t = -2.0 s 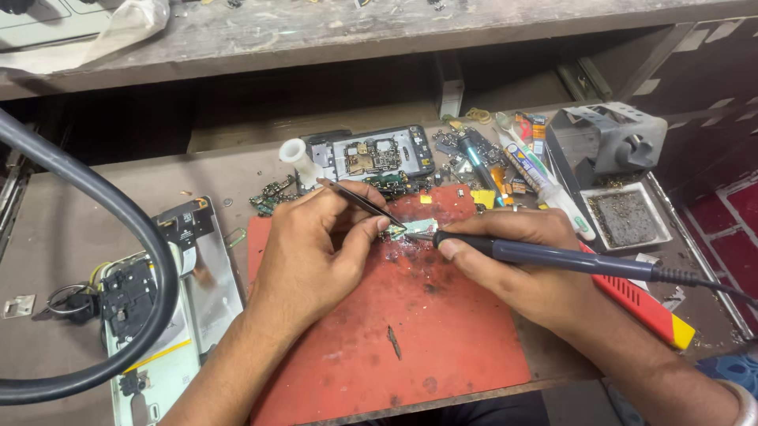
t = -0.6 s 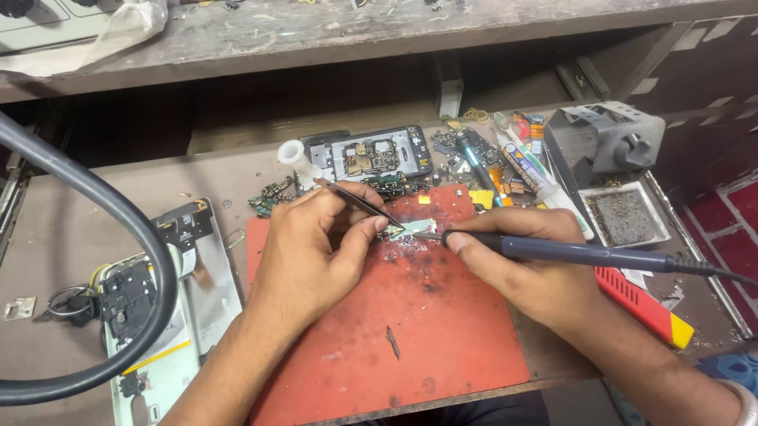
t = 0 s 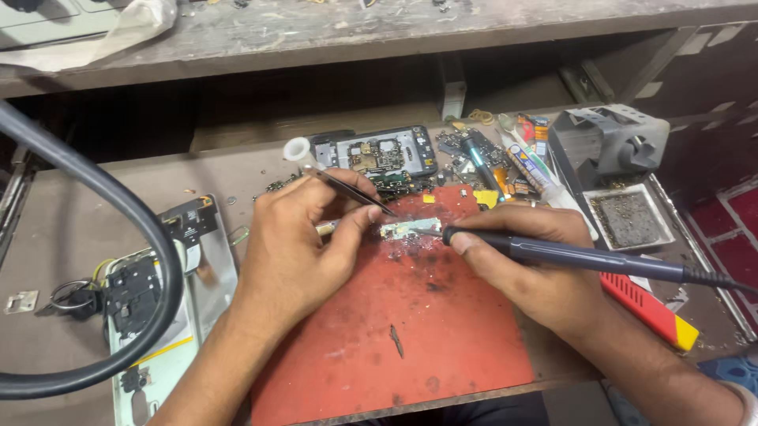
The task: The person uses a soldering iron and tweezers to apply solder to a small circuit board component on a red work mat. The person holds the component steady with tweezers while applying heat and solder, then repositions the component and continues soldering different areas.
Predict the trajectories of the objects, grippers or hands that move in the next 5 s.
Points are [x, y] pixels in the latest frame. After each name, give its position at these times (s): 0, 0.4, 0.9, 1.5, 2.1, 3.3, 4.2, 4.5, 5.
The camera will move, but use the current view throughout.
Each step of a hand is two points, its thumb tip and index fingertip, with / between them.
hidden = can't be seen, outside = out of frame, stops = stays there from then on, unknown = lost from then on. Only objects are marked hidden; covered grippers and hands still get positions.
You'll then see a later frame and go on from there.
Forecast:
dark blue soldering iron: [559, 253] [498, 245] [484, 250] [483, 249] [486, 249] [493, 244] [498, 245] stops
black tweezers: [351, 191] [321, 200] [317, 199] [314, 198] [319, 197] [329, 195] stops
left hand: [365, 212]/[366, 195] [329, 218]/[331, 205] [327, 215]/[329, 202] [325, 217]/[326, 203] [330, 215]/[331, 202] [338, 211]/[340, 199] stops
right hand: [460, 244]/[458, 230] [407, 239]/[411, 231] [400, 239]/[404, 231] [397, 239]/[401, 233] [402, 239]/[406, 232] [409, 236]/[413, 230] [415, 238]/[416, 233] stops

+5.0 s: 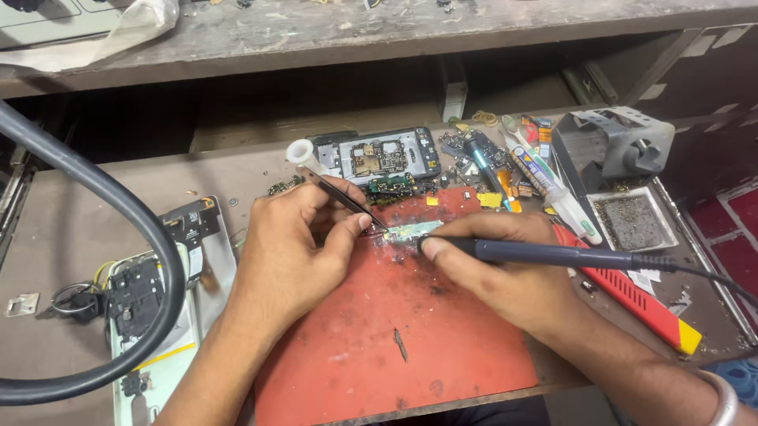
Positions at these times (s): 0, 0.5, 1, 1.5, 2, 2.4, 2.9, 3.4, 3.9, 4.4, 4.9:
right hand: [434, 248]/[434, 244] [433, 248]/[434, 240] [432, 241]/[432, 234] [434, 248]/[434, 240] [440, 241]/[440, 233] [439, 235]/[439, 229] stops

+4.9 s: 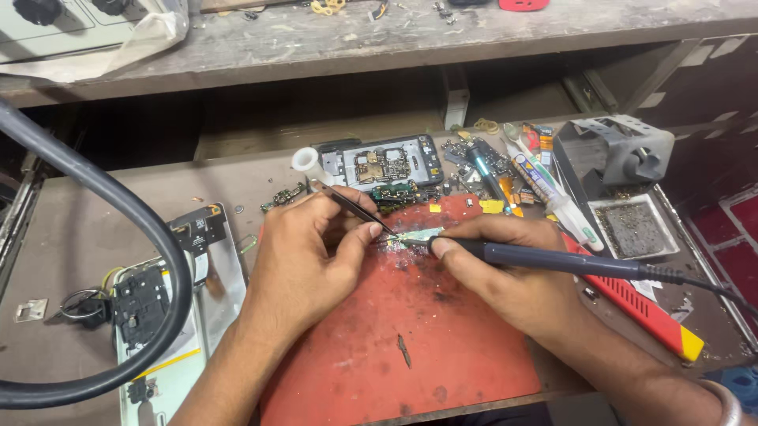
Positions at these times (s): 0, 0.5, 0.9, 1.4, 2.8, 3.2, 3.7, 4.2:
dark blue soldering iron: [531, 257] [535, 258] [538, 257] [536, 259] [538, 250] [544, 248] [537, 248] [534, 252]

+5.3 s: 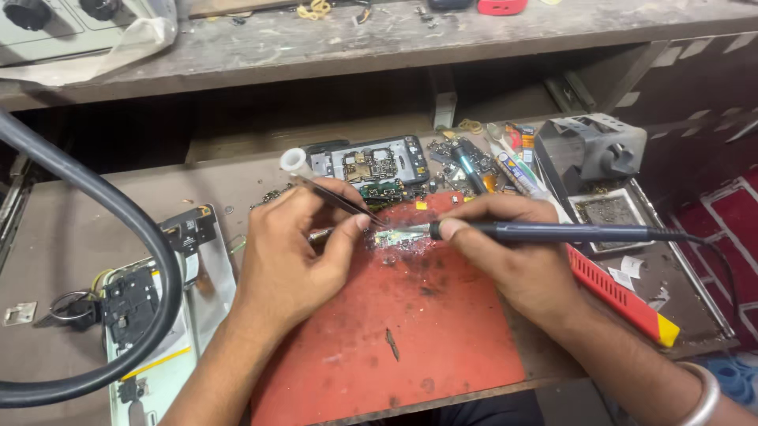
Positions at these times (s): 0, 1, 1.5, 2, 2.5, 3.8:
dark blue soldering iron: [533, 232] [546, 233] [544, 235] [548, 234] [541, 232] [530, 238]
black tweezers: [341, 201] [391, 200] [373, 216] [383, 207] stops
left hand: [357, 218]/[356, 199] [345, 240]/[374, 195] [330, 240]/[350, 219] [355, 232]/[367, 212] [369, 232]/[379, 214] [330, 250]/[335, 234]
right hand: [447, 230]/[443, 226] [467, 235]/[467, 232] [466, 226]/[460, 227] [472, 229]/[462, 228] [463, 232]/[459, 232] [452, 233]/[450, 235]

